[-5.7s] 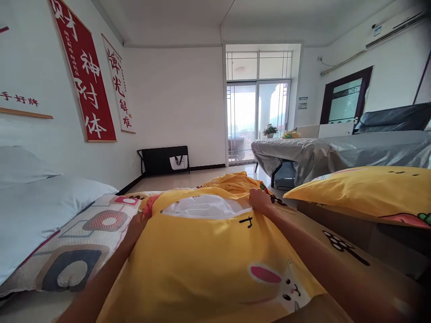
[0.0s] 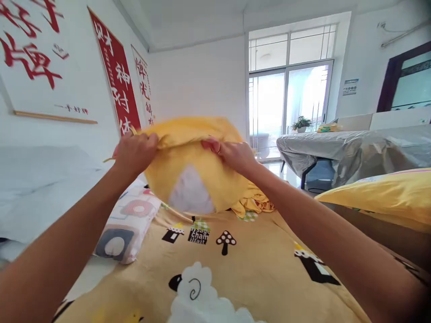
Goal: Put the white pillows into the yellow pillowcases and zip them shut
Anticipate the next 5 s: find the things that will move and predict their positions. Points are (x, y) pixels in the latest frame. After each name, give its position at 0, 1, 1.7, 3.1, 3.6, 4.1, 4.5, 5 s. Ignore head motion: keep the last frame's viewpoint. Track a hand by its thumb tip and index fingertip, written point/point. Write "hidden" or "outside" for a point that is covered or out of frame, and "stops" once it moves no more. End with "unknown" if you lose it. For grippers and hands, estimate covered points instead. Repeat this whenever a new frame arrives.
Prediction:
yellow rabbit pillowcase: hidden (200, 197) (206, 230) (205, 226) (205, 228) (199, 191) (192, 183) (189, 188)
white pillow insert: hidden (206, 216) (204, 197) (202, 195) (202, 195) hidden hidden hidden

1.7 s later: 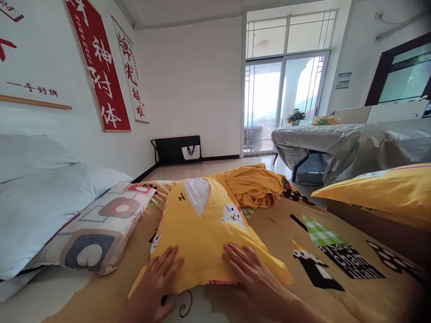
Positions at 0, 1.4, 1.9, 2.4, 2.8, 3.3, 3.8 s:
yellow rabbit pillowcase: (201, 233) (200, 228) (199, 231) (192, 189) (184, 181) (179, 187) (185, 189)
left hand: (172, 285)/(184, 256) (154, 271)/(166, 259) (149, 273)/(159, 277) unknown
right hand: (237, 277)/(222, 254) (257, 251)/(247, 245) (258, 262)/(251, 246) (236, 174)/(236, 181) (228, 169)/(228, 174) (227, 150)/(227, 153) (232, 160)/(233, 168)

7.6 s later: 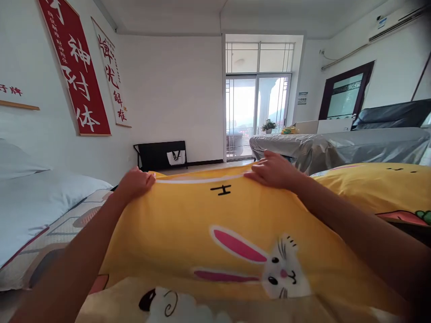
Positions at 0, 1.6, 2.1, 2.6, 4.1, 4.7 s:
yellow rabbit pillowcase: (209, 229) (197, 265) (199, 269) (201, 272) (194, 246) (201, 242)
white pillow insert: (199, 180) (188, 219) (190, 225) (191, 229) (168, 240) (173, 242)
left hand: (156, 183)/(149, 194) (172, 214)/(168, 220) unknown
right hand: (244, 181)/(257, 185) (201, 213)/(205, 217) unknown

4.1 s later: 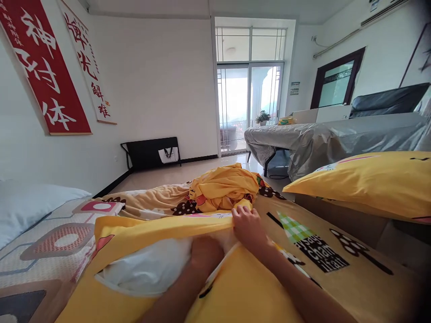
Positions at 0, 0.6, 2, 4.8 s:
yellow rabbit pillowcase: (185, 274) (194, 267) (181, 278) (181, 269)
white pillow insert: (152, 267) (159, 268) (165, 257) (138, 288)
left hand: (223, 248)/(223, 253) (231, 245)/(240, 237) (105, 268)/(117, 256) (227, 231)/(228, 219)
right hand: (239, 222)/(232, 217) (236, 223)/(232, 219) (224, 229)/(219, 231) (229, 223)/(222, 218)

